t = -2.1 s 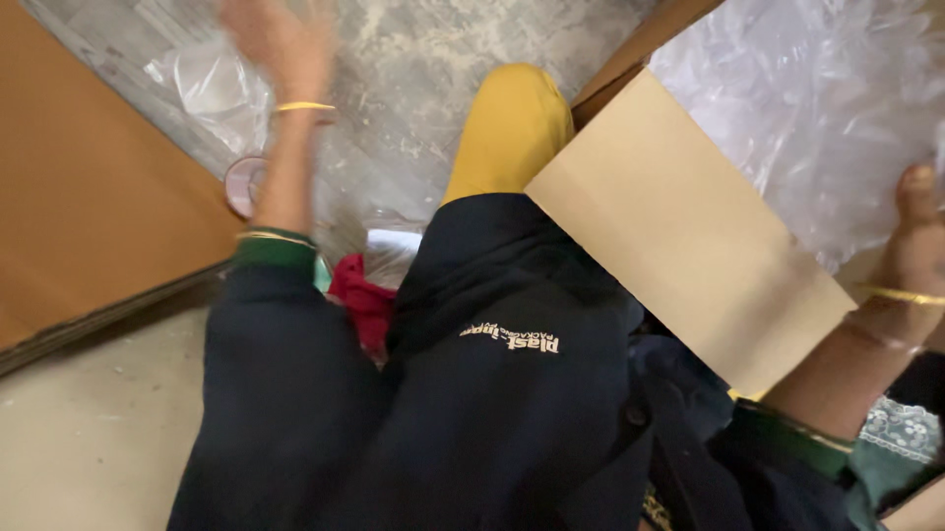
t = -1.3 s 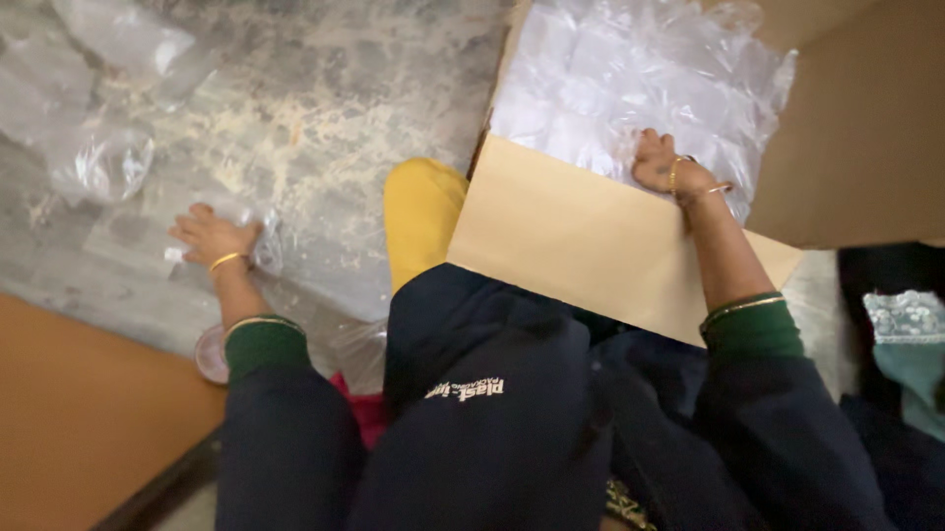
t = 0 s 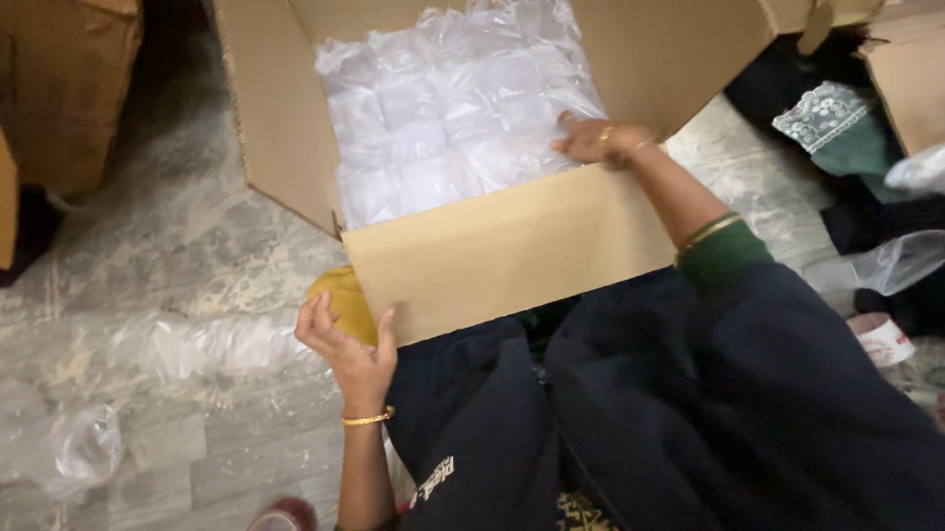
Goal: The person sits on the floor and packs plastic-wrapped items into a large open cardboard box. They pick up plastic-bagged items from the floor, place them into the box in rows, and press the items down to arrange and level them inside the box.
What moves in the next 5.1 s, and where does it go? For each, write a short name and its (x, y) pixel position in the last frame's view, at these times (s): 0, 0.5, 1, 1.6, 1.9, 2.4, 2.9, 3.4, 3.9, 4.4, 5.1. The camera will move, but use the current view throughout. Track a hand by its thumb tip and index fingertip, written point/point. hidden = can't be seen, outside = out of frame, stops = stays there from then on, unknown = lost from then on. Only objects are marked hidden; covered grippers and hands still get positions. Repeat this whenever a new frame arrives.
clear plastic-bagged item: (879, 265) (879, 265) (845, 215) (811, 165) (688, 129) (563, 130) (571, 133) (574, 123) (578, 125) (581, 136) (581, 136)
clear plastic-bagged item: (269, 342) (265, 334) (229, 359) (265, 349) (227, 368) (157, 357) (145, 359) (278, 278) (305, 274) (418, 263) (383, 110)
clear plastic-bagged item: hidden hidden hidden (311, 391) (311, 391) (311, 391) (311, 391) (311, 391) (311, 391) (311, 391) (302, 367)
left hand: (391, 313)/(324, 293) (302, 309)/(245, 283) (276, 344)/(199, 329) (308, 327)/(276, 310) (250, 343)/(203, 357) (206, 359)/(143, 367) (210, 351)/(124, 377) (358, 295)/(277, 296) (395, 305)/(321, 280) (470, 299)/(411, 242) (359, 372)/(305, 337)
right hand: (558, 143)/(564, 122) (593, 166)/(598, 144) unknown

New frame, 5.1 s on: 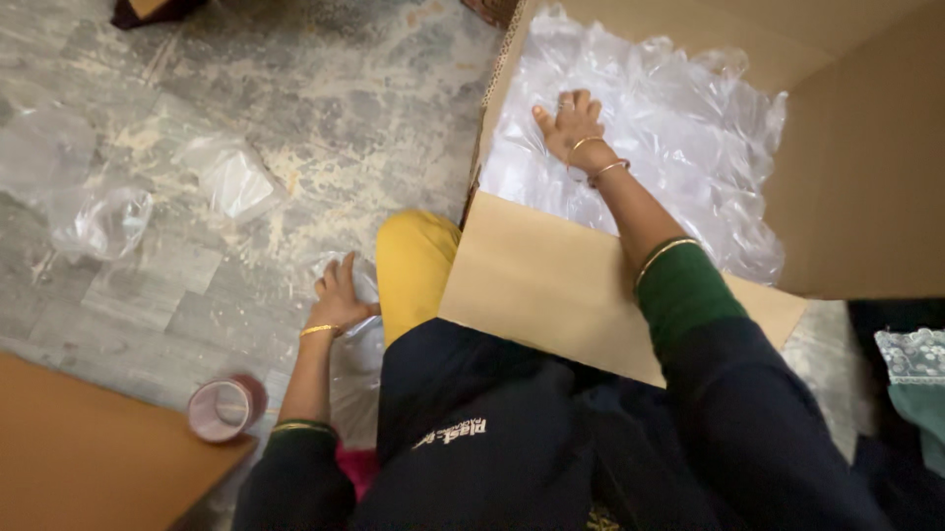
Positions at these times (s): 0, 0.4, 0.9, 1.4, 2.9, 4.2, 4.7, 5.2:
clear plastic-bagged item: (345, 280) (314, 217) (628, 126) (641, 128) hidden hidden hidden hidden
clear plastic-bagged item: (236, 180) (236, 180) (236, 180) (236, 165) (332, 189) hidden hidden hidden
left hand: (386, 313)/(359, 253) (357, 235)/(273, 189) (369, 153)/(290, 105) (288, 177)/(225, 152) (360, 213)/(287, 182) (142, 191)/(49, 188) unknown
right hand: (530, 107)/(560, 89) (510, 127)/(527, 73) (640, 218)/(695, 177) (642, 132)/(659, 122) (549, 176)/(568, 126) (656, 150)/(685, 136) (670, 148)/(710, 135) (683, 158)/(702, 145)

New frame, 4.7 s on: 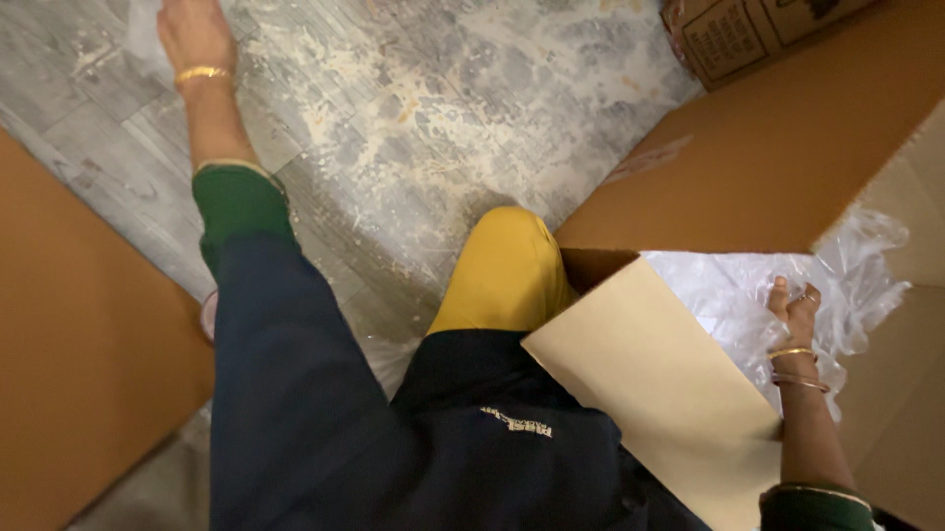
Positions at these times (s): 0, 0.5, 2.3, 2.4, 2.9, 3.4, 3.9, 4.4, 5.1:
clear plastic-bagged item: hidden hidden (804, 297) (797, 297) (851, 412) (851, 412) hidden hidden hidden
clear plastic-bagged item: hidden hidden (753, 258) (748, 254) (776, 281) (838, 282) (784, 287) stops
right hand: (776, 272)/(813, 277) (780, 287)/(800, 281) (827, 324)/(826, 322) (827, 324)/(826, 322) (714, 326)/(828, 265) (884, 316)/(865, 311) (753, 309)/(794, 299) (818, 525)/outside (750, 500)/(741, 516)

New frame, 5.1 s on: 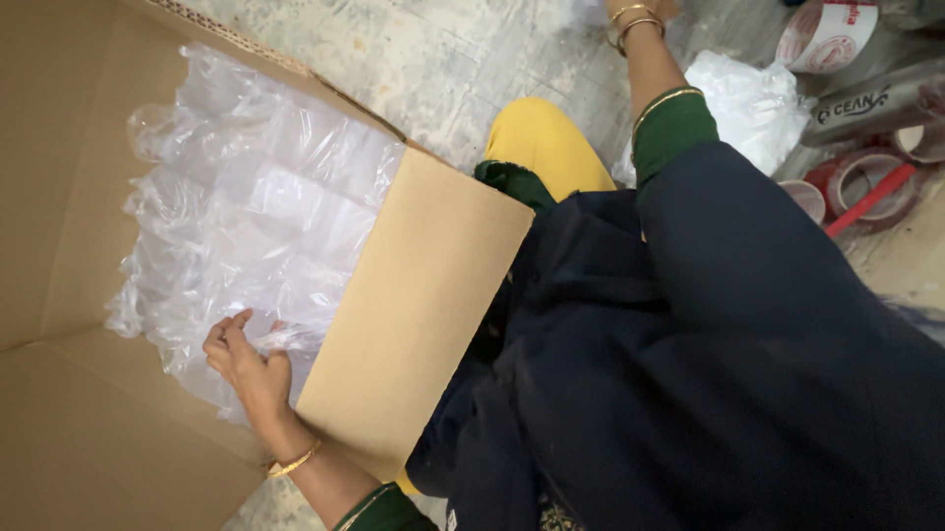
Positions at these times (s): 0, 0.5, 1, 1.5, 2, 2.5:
clear plastic-bagged item: (602, 15) (564, 44) (501, 90) (373, 186) (181, 167) hidden
left hand: (276, 329)/(247, 312) (277, 330)/(248, 312) (289, 332)/(256, 309) (265, 311)/(169, 289) unknown

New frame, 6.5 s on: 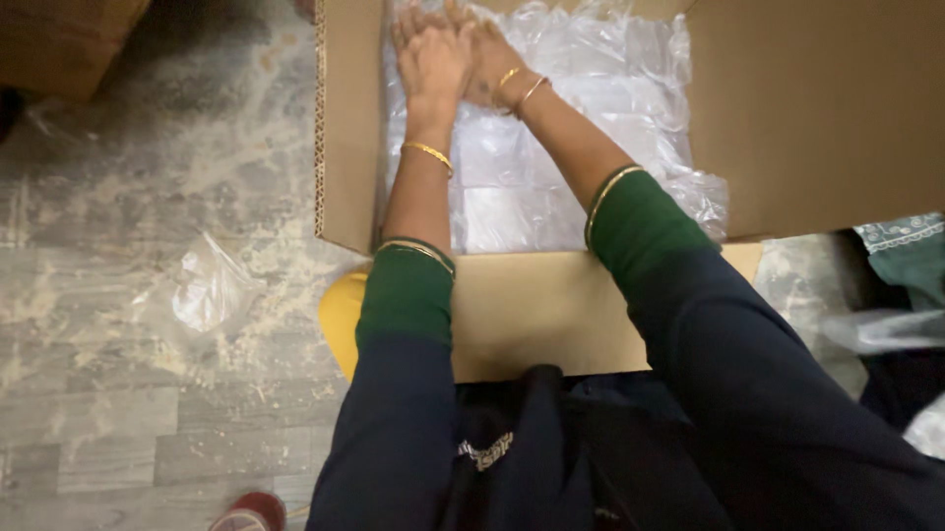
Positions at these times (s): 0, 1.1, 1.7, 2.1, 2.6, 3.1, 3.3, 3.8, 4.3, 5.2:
clear plastic-bagged item: hidden hidden outside outside (488, 15) stops
right hand: (434, 82)/(420, 26) (620, 133)/(652, 105) outside outside (474, 55)/(481, 0) (469, 77)/(481, 20) (467, 74)/(481, 19) (470, 74)/(477, 15) (470, 88)/(470, 33) (462, 156)/(466, 90)

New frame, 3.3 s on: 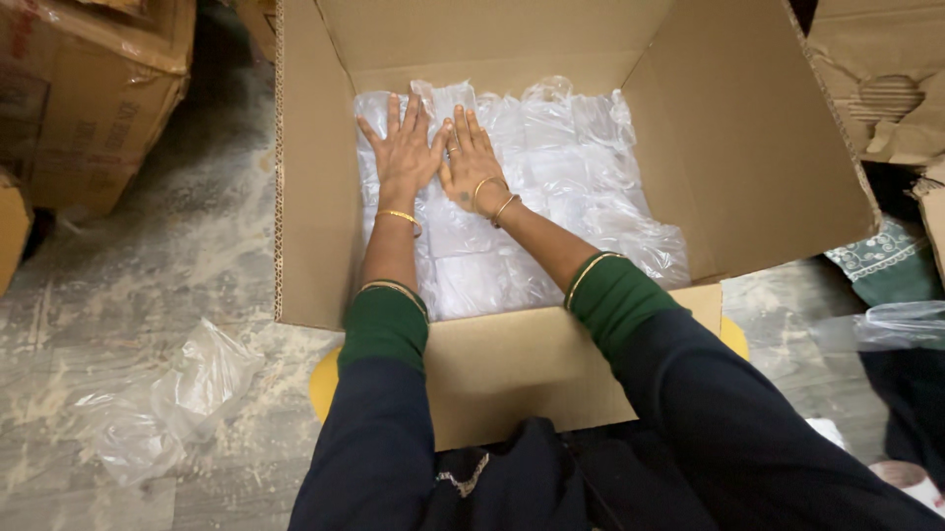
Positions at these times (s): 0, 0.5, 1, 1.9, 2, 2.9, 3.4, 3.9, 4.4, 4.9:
left hand: (449, 123)/(424, 100) (444, 125)/(422, 95) (450, 148)/(430, 113) (466, 208)/(436, 164) (469, 218)/(435, 170) (447, 303)/(439, 193) (456, 293)/(440, 182) (475, 270)/(446, 192) (475, 259)/(464, 199) (478, 250)/(475, 200)
right hand: (438, 161)/(446, 115) (440, 161)/(442, 112) (440, 173)/(436, 128) (438, 233)/(437, 175) (443, 243)/(440, 183) (483, 298)/(451, 200) (478, 294)/(446, 185) (487, 296)/(459, 195) (480, 296)/(471, 211) (472, 278)/(468, 213)

